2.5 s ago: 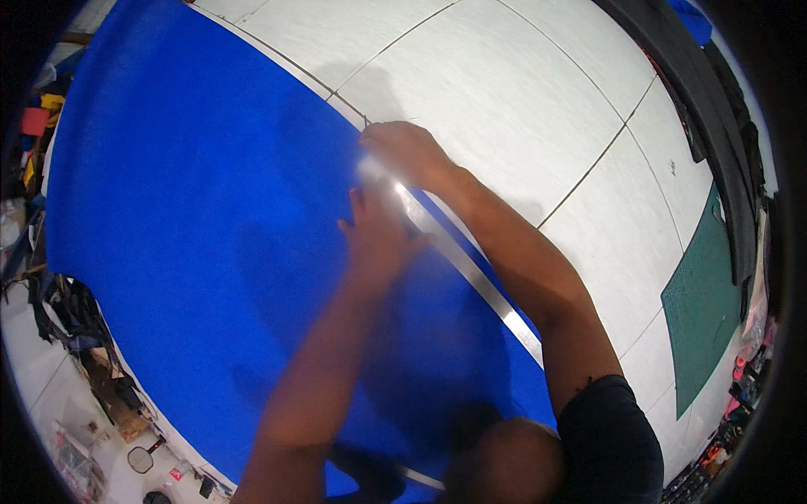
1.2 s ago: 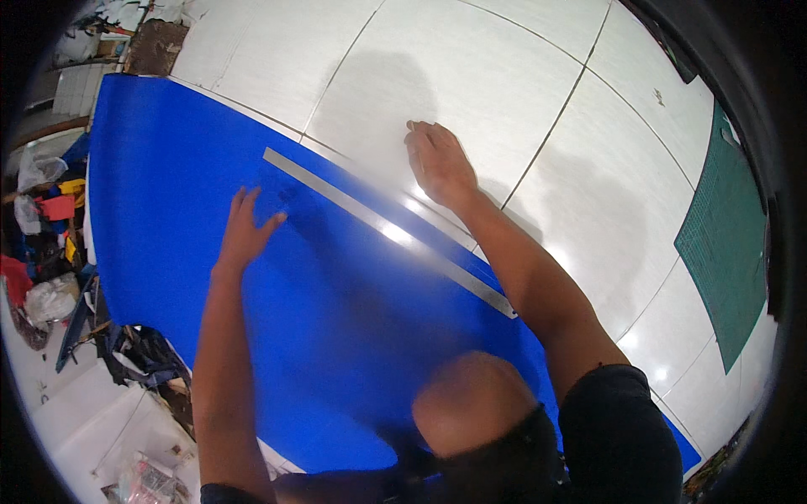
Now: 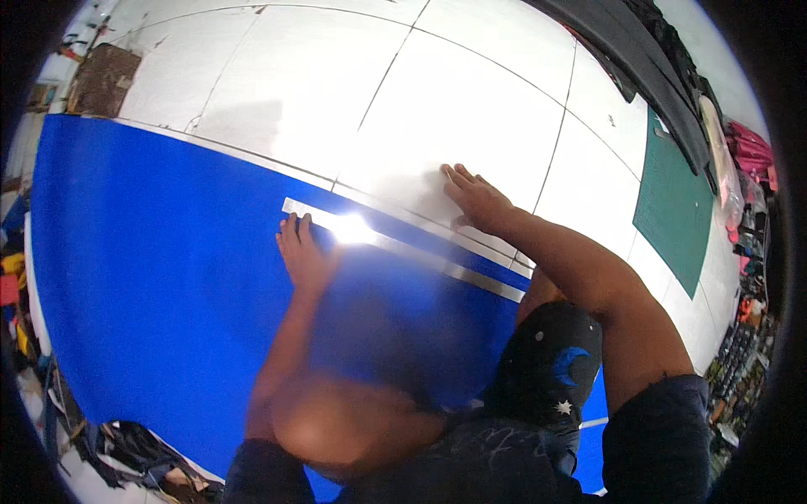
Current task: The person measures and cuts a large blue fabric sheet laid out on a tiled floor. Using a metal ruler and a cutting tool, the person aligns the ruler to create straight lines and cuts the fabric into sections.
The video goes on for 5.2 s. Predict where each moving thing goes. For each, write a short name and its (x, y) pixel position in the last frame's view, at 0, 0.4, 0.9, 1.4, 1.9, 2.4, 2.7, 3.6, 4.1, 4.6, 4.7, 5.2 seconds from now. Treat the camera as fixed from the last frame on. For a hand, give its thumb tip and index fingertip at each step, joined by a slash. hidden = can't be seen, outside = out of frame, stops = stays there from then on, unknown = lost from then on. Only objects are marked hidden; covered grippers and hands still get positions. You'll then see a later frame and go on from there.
long metal ruler: (403, 249) (403, 249) (406, 259) (402, 244) (402, 237) stops
thin yellowish marking pen: (448, 175) (456, 183) (459, 186) (462, 261) (465, 264) (465, 263) (464, 263) (466, 264) (471, 266) (491, 276) stops
left hand: (343, 239)/(304, 214) (346, 242)/(309, 218) (342, 238)/(301, 213) (324, 216)/(280, 194) (326, 213)/(280, 192) (324, 210)/(277, 190) (322, 211)/(276, 191) stops
right hand: (458, 224)/(449, 189) (464, 229)/(461, 204) (453, 229)/(453, 201) (443, 268)/(452, 253) (447, 269)/(452, 253) (446, 268)/(451, 251) (446, 266)/(452, 252) (448, 266)/(455, 253) (453, 269)/(464, 253) (470, 276)/(481, 264) stops

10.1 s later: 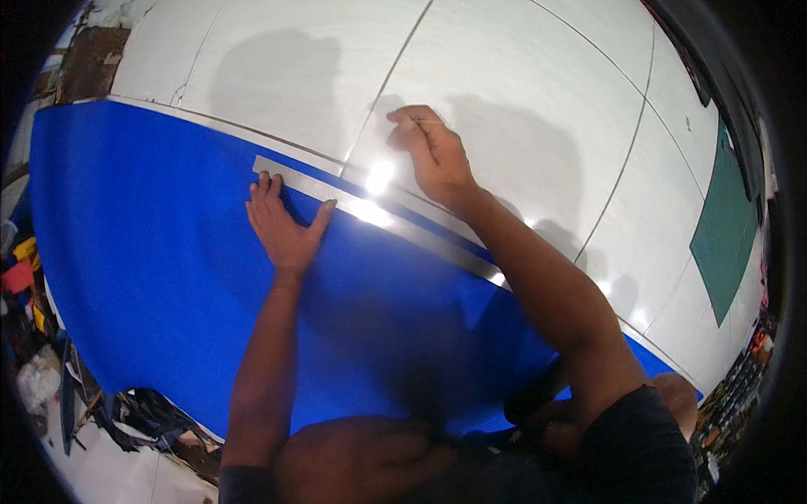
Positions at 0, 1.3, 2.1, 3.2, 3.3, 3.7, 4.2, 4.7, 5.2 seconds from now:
long metal ruler: (403, 228) (423, 237) (422, 236) (424, 235) (424, 234) (421, 232) (413, 227) (424, 232) (421, 234)
thin yellowish marking pen: (426, 121) (480, 274) (481, 274) (483, 273) (483, 272) (484, 269) (488, 269) (486, 267) (493, 271)
right hand: (400, 134)/(396, 135) (458, 272)/(470, 263) (460, 268)/(471, 260) (462, 267)/(471, 258) (462, 266)/(472, 258) (462, 264)/(473, 254) (465, 262)/(476, 250) (465, 262)/(475, 252) (471, 253)/(479, 240)

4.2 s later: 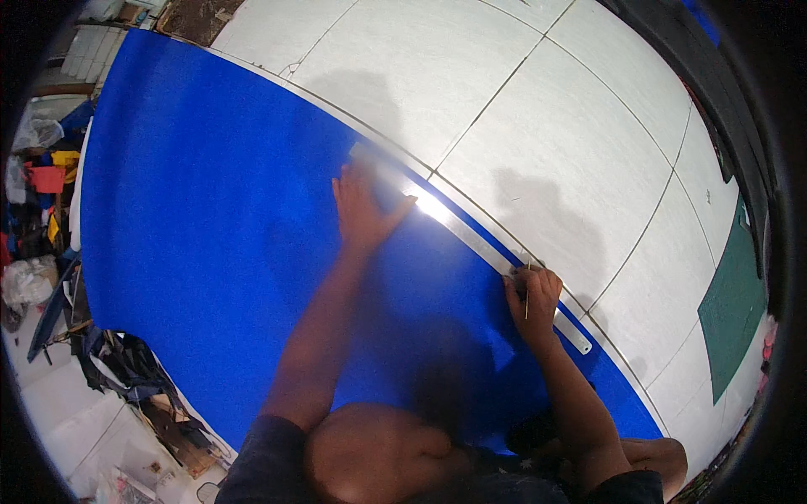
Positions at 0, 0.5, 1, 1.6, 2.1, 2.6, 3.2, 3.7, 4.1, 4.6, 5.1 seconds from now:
long metal ruler: (473, 241) (481, 247) (479, 247) (474, 240) (463, 233) (460, 232) (460, 230) (464, 231) (462, 234) (468, 241) (474, 242)
thin yellowish marking pen: (527, 292) (526, 289) (533, 291) (448, 110) (350, 131) (350, 134) (364, 123) (417, 177) hidden hidden hidden
right hand: (508, 283)/(520, 273) (509, 282)/(519, 274) (517, 272)/(527, 262) (431, 112)/(431, 109) (346, 146)/(351, 142) (349, 146)/(353, 145) (360, 136)/(363, 133) (417, 177)/(409, 172) (436, 199)/(427, 194) (469, 225)/(460, 222) (415, 182)/(404, 174)

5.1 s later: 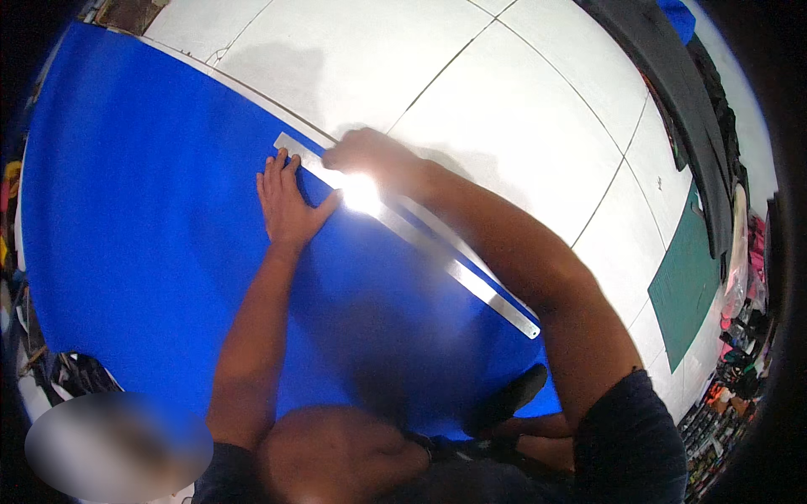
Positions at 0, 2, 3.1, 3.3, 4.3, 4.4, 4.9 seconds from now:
long metal ruler: (409, 232) (346, 184) (310, 160) (305, 155) stops
thin yellowish marking pen: hidden (463, 273) (404, 226) (400, 220) (388, 212) stops
left hand: (337, 193)/(294, 155) (260, 127)/(228, 109) (259, 131)/(232, 112) stops
right hand: (344, 172)/(332, 164) (442, 266)/(456, 260) (382, 225)/(394, 213) (376, 220)/(388, 208) (366, 210)/(379, 201) stops

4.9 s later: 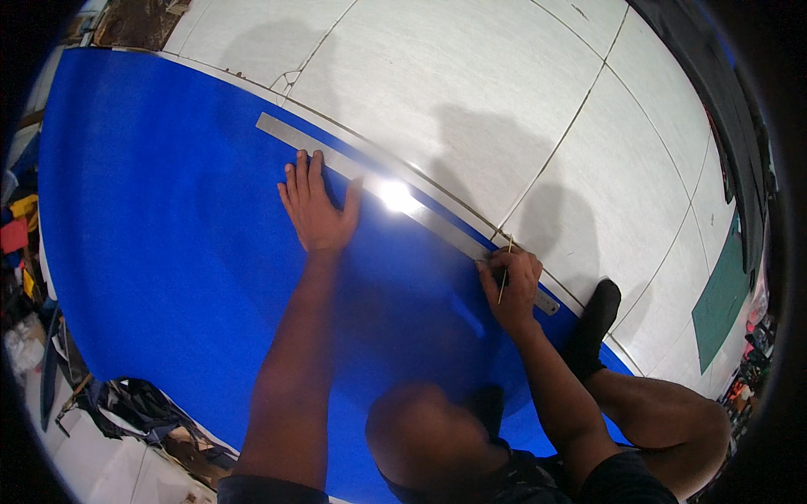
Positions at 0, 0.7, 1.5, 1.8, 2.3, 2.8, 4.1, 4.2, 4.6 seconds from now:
long metal ruler: (412, 208) (412, 209) (412, 208) (413, 209) (413, 206) (406, 199) (396, 188) stops
thin yellowish marking pen: (506, 271) (501, 274) (503, 271) (504, 271) (506, 269) (509, 269) (264, 94) (262, 95) (266, 90)
left hand: (356, 181)/(315, 152) (354, 180)/(311, 152) (356, 181)/(313, 151) (356, 180)/(312, 152) (357, 180)/(313, 152) (364, 181)/(318, 154) (374, 183)/(331, 154) stops
right hand: (481, 265)/(496, 259) (481, 268)/(494, 265) (479, 268)/(494, 264) (480, 269)/(495, 263) (481, 266)/(496, 260) (484, 265)/(499, 261) (254, 107)/(262, 103) (256, 107)/(262, 103) (260, 100)/(265, 98)

